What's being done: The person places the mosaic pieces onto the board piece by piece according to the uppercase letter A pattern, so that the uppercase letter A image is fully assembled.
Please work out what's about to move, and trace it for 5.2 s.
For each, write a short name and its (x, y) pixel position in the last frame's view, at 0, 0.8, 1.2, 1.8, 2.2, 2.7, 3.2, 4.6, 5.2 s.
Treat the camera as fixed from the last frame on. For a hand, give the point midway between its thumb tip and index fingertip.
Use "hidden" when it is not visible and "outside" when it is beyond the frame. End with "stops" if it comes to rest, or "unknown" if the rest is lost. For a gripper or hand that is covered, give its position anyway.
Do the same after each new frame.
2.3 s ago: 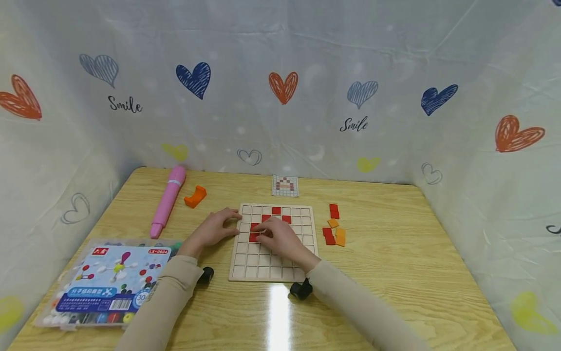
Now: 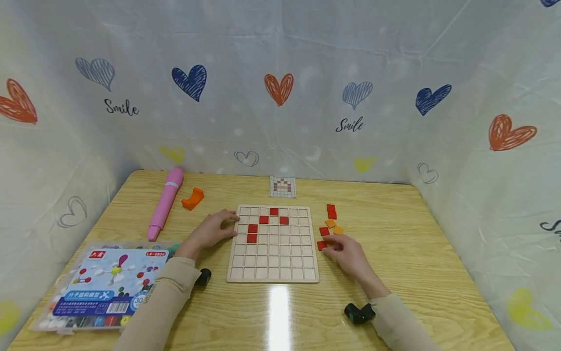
red square mosaic tile: (322, 245) (327, 251) (325, 245) (305, 239) (284, 239) (259, 243) (252, 248) stops
right hand: (322, 245) (325, 253) (323, 246) (303, 240) (281, 240) (257, 245) (250, 249) (272, 240) (318, 237)

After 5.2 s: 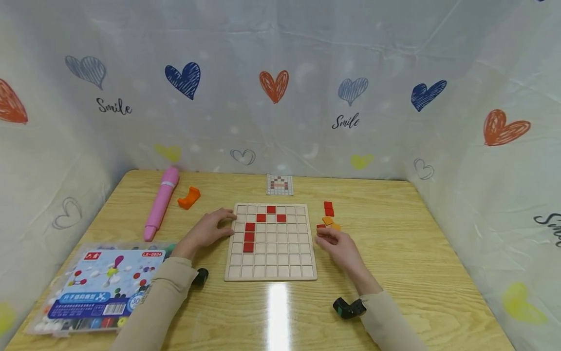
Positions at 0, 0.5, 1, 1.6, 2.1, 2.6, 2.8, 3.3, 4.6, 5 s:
red square mosaic tile: (321, 227) (321, 229) (319, 230) (316, 231) (316, 234) (318, 234) (318, 233) (317, 224) (292, 227) (292, 228)
right hand: (315, 235) (325, 231) (323, 229) (317, 229) (316, 233) (318, 235) (318, 234) (316, 225) (290, 227) (290, 228)

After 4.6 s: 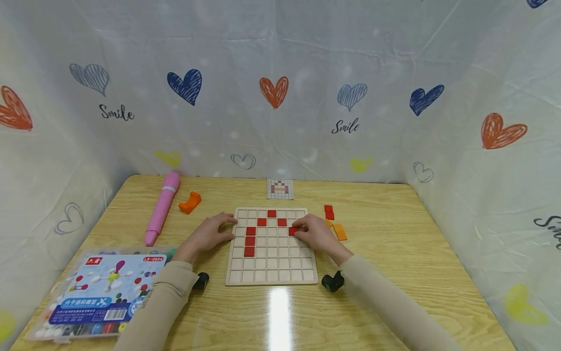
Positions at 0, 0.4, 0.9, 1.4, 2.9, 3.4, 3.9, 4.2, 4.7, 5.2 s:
red square mosaic tile: (329, 209) (329, 209) (329, 209) (329, 209) (324, 208) (320, 207) (320, 209) (318, 208) (312, 220) (304, 240)
right hand: (291, 231) (291, 232) (290, 233) (304, 224) (323, 207) (318, 208) (318, 209) (315, 208) (309, 220) (302, 239)

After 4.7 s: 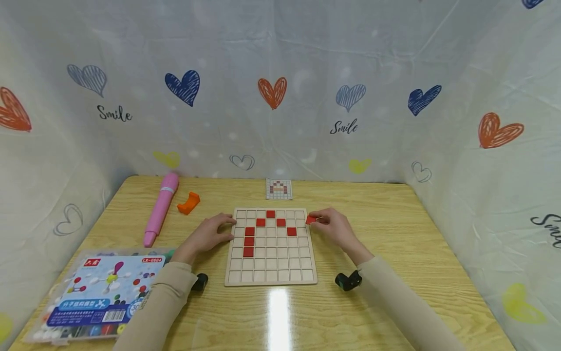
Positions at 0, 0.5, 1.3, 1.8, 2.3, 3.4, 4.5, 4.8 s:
red square mosaic tile: (311, 220) (302, 240) (292, 242) stops
right hand: (308, 221) (301, 239) (291, 242) (293, 241) (292, 241) (312, 220) (323, 213) (320, 213)

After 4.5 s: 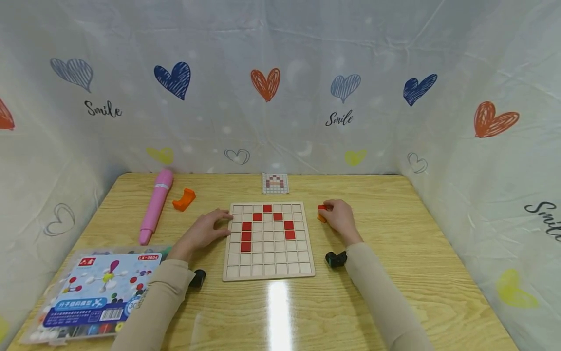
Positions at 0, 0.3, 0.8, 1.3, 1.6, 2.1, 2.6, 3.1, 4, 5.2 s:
red square mosaic tile: (322, 207) (319, 207) (322, 211) (318, 214) (317, 215) (313, 223) (301, 243) (292, 246) stops
right hand: (320, 207) (317, 207) (322, 211) (317, 216) (316, 215) (311, 224) (301, 242) (291, 246) (290, 246) (341, 229)

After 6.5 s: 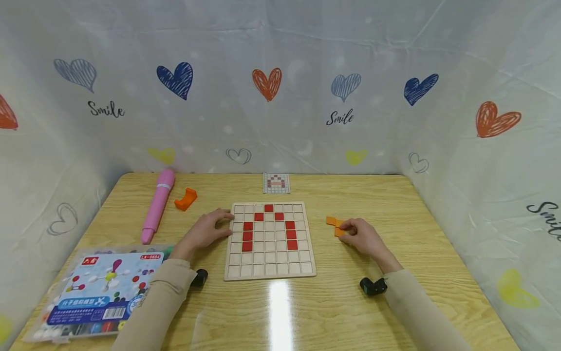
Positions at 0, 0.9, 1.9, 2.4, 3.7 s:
orange square mosaic tile: (338, 232) (327, 227) (283, 234) (265, 233) (258, 235)
right hand: (338, 234) (325, 228) (281, 235) (264, 234) (257, 236)

